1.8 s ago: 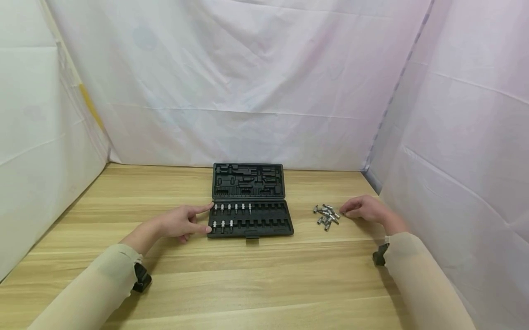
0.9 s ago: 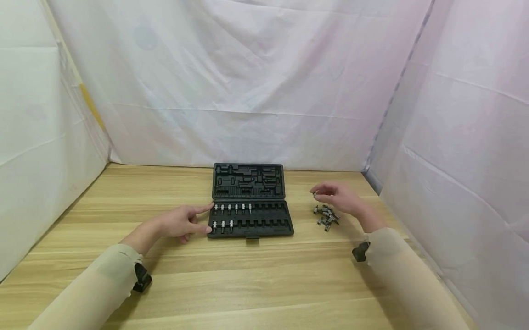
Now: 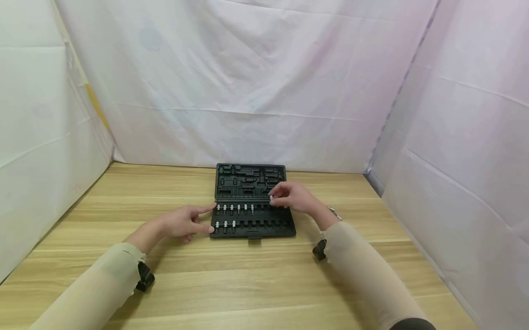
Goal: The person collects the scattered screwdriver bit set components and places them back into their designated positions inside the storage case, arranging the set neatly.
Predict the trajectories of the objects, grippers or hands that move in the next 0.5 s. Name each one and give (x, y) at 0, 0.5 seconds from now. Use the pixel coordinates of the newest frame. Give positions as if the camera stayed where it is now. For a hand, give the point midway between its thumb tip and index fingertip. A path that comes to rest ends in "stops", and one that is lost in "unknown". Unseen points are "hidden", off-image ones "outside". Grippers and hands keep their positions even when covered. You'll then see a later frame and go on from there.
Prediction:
silver screwdriver bit socket: (271, 199) (260, 204)
right hand: (271, 200) (259, 204)

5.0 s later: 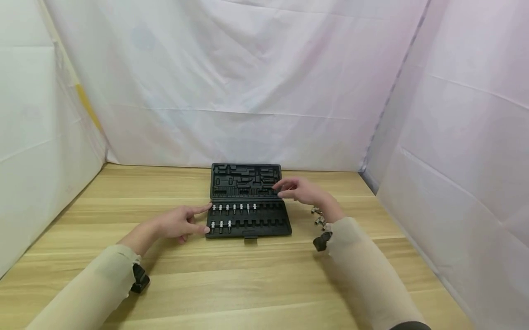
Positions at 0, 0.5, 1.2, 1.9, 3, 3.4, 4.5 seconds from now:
silver screwdriver bit socket: (313, 210) (313, 210) (312, 209) (305, 205) (277, 200) (270, 201) (262, 205)
right hand: (276, 192) (307, 205) (313, 212) (305, 205) (277, 201) (269, 202) (261, 206)

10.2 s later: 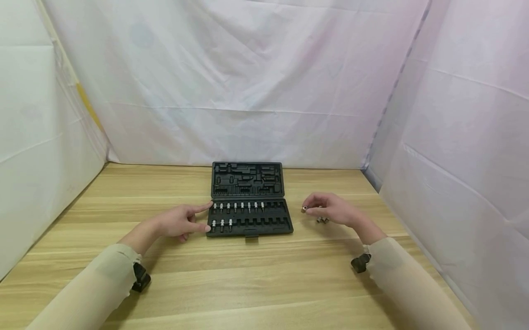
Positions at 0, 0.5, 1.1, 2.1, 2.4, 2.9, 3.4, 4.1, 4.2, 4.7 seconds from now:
silver screwdriver bit socket: (304, 210) (290, 205) (276, 200) (270, 203) stops
right hand: (306, 211) (288, 205) (275, 200) (269, 203) (269, 205) (270, 197) (265, 198) stops

